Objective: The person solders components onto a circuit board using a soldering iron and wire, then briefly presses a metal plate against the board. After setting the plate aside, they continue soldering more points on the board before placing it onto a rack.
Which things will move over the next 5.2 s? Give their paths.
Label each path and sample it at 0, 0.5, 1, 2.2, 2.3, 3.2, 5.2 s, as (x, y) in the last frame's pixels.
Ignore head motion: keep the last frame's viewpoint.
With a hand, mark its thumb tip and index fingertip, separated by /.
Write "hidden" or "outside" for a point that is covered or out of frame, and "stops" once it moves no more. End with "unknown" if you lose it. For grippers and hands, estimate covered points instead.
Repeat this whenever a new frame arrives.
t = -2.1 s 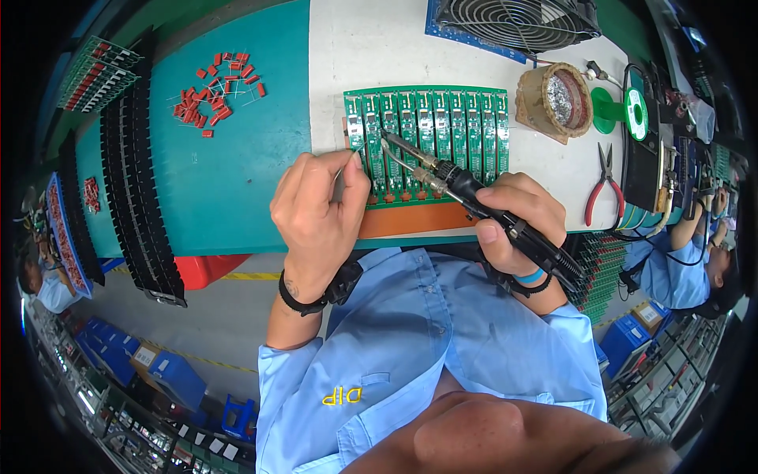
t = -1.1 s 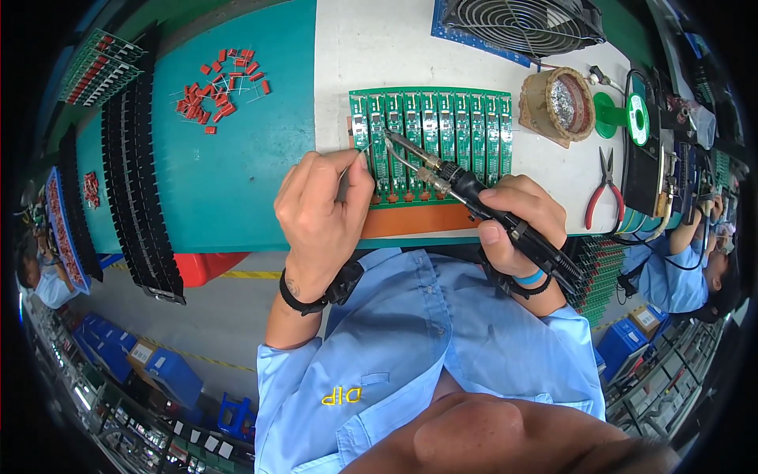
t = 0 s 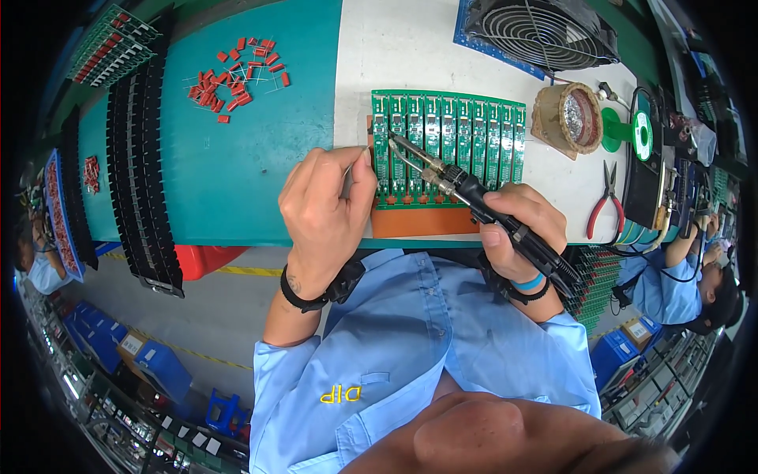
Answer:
black soldering iron: (476, 194) (481, 198) (486, 202) (568, 201) (563, 204) (562, 249) (529, 260)
thin solder wire: (365, 149) (368, 149) (363, 152) (463, 212) (453, 215) (372, 239) (432, 209)
green circuit board panel: (449, 148) (449, 148) (449, 148) (449, 148) (449, 148) (419, 111) (422, 114)
orange backing plate: (434, 220) (434, 220) (434, 220) (434, 220) (434, 220) (343, 122) (343, 120)
left hand: (360, 160)/(356, 162) (364, 159)/(360, 161) (357, 162)/(354, 162) (452, 215)/(455, 212) (442, 229)/(447, 229) (363, 239)/(371, 242) (430, 210)/(431, 214)

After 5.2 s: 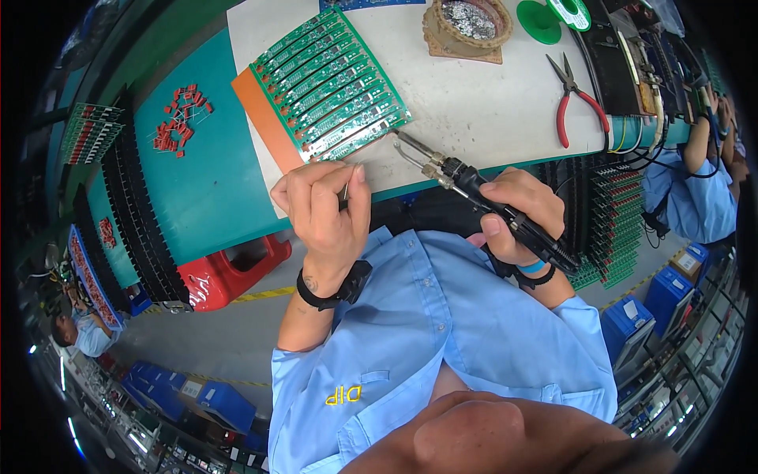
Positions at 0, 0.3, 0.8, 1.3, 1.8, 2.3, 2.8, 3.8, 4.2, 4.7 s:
black soldering iron: (476, 186) (491, 177) (493, 171) (458, 162) (437, 148) (436, 149) (437, 140) (430, 135) (435, 125) (426, 119)
thin solder wire: (356, 167) (353, 175) (321, 185) (309, 172) (318, 159) (319, 157) (315, 151) (323, 136) (313, 125) (320, 117)
green circuit board panel: (329, 88) (329, 90) (317, 86) (305, 87) stops
orange backing plate: (267, 121) (267, 123) (253, 121) (239, 114) (240, 110) (241, 110) (239, 107) (239, 104) stops
left hand: (359, 170)/(353, 172) (354, 179)/(346, 179) (320, 187)/(315, 183) (313, 173)/(302, 175) (316, 161)/(310, 162) (322, 163)/(311, 161) (316, 156)/(306, 157) (325, 145)/(314, 142) (316, 133)/(305, 131) (322, 127)/(312, 123)
right hand: (482, 222)/(490, 187) (499, 217)/(504, 179) (505, 212)/(509, 174) (479, 193)/(484, 156) (455, 177)/(462, 144) (452, 181)/(461, 146) (458, 173)/(466, 137) (446, 166)/(455, 132) (453, 158)/(463, 121) (441, 149)/(452, 117)

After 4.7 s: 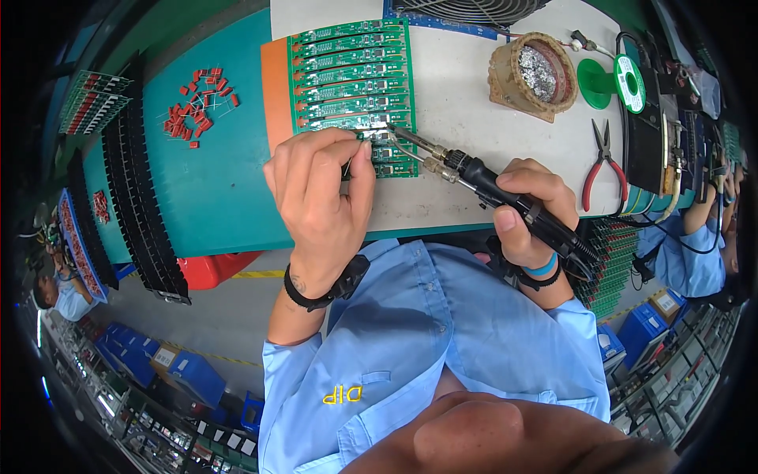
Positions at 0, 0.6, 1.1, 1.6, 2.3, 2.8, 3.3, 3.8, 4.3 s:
black soldering iron: (478, 175) (483, 173) (486, 171) (477, 159) (476, 159) (514, 170) (528, 202) (513, 187) (467, 190)
thin solder wire: (365, 141) (367, 140) (354, 134) (361, 120) hidden hidden hidden (339, 231) (419, 250)
green circuit board panel: (353, 97) (352, 97) (352, 97) (353, 98) (353, 100) (354, 101) (354, 99) (314, 120) (318, 116)
orange backing plate: (277, 104) (277, 104) (276, 102) (276, 100) (278, 108) (279, 114) (278, 115) (246, 105) (253, 77)
left hand: (363, 150)/(357, 148) (366, 149)/(360, 147) (353, 141)/(348, 142) (356, 128)/(354, 123) unknown

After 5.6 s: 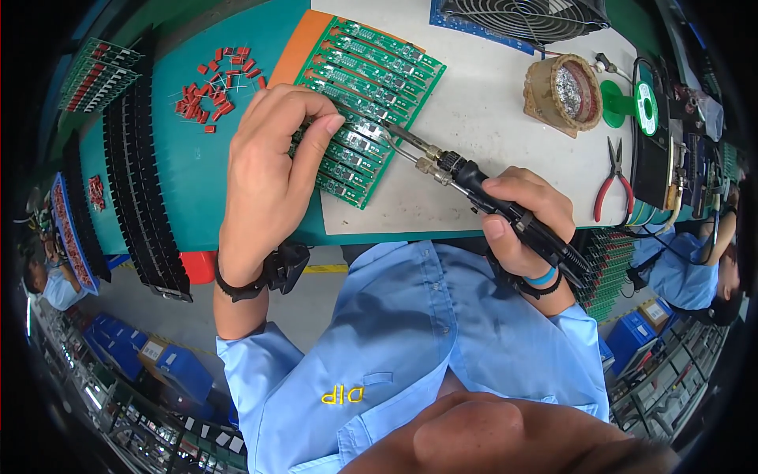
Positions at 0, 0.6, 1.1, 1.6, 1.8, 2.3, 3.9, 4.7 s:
black soldering iron: (474, 181) (472, 180) (485, 170) (481, 165) (480, 167) (478, 167) (486, 152) (485, 152)
thin solder wire: (349, 120) (353, 118) (362, 101) (368, 102) (368, 102) (369, 101) (385, 87) (385, 87)
left hand: (333, 118)/(325, 117) (337, 119)/(327, 117) (346, 103)/(336, 100) (352, 103)/(342, 101) unknown
right hand: (482, 223)/(490, 180) (475, 220)/(485, 180) (490, 211)/(499, 170) (486, 206)/(494, 168) (485, 206)/(493, 169) (482, 204)/(493, 168) (494, 192)/(500, 155) (492, 190)/(502, 153)

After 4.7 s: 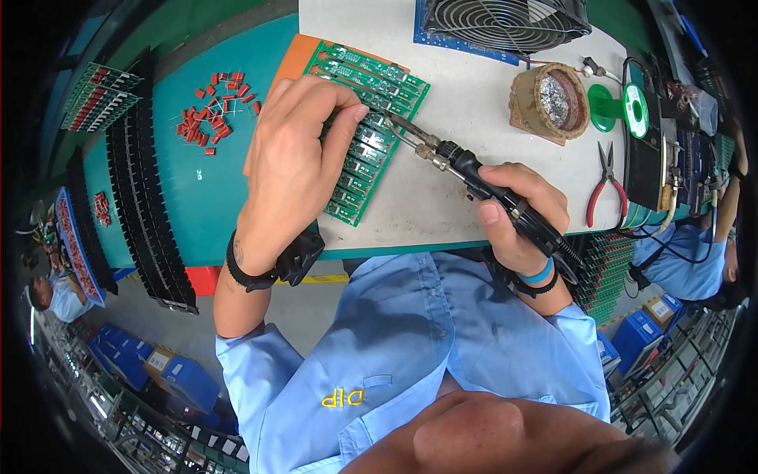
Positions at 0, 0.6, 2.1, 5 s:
black soldering iron: (470, 168) (482, 159) (475, 159) (482, 153)
thin solder wire: (372, 109) (378, 94) (382, 93) (387, 94)
left hand: (357, 111)/(347, 109) (361, 93)/(352, 89) (366, 93)/(359, 90) (372, 95)/(366, 92)
right hand: (477, 206)/(487, 168) (489, 194)/(497, 160) (478, 197)/(487, 161) (490, 187)/(498, 150)

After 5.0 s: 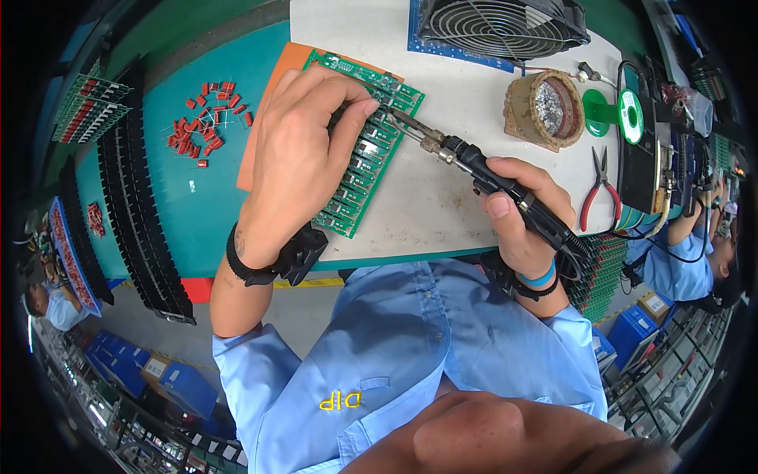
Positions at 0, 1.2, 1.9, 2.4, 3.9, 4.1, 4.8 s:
black soldering iron: (476, 164) (502, 189) (495, 175) (479, 159) (476, 159) (476, 159) (582, 191)
thin solder wire: (380, 104) (454, 244) (370, 93) (372, 93) (377, 93) (376, 93) (351, 99)
left hand: (365, 106)/(359, 103) (434, 243)/(434, 239) (352, 93)/(348, 86) (353, 95)/(350, 89) (358, 95)/(355, 86) (358, 94)/(355, 86) (329, 105)/(323, 100)
right hand: (484, 198)/(492, 160) (489, 246)/(523, 197) (500, 211)/(508, 169) (483, 194)/(492, 153) (479, 196)/(488, 156) (479, 196)/(487, 156) (558, 220)/(575, 190)

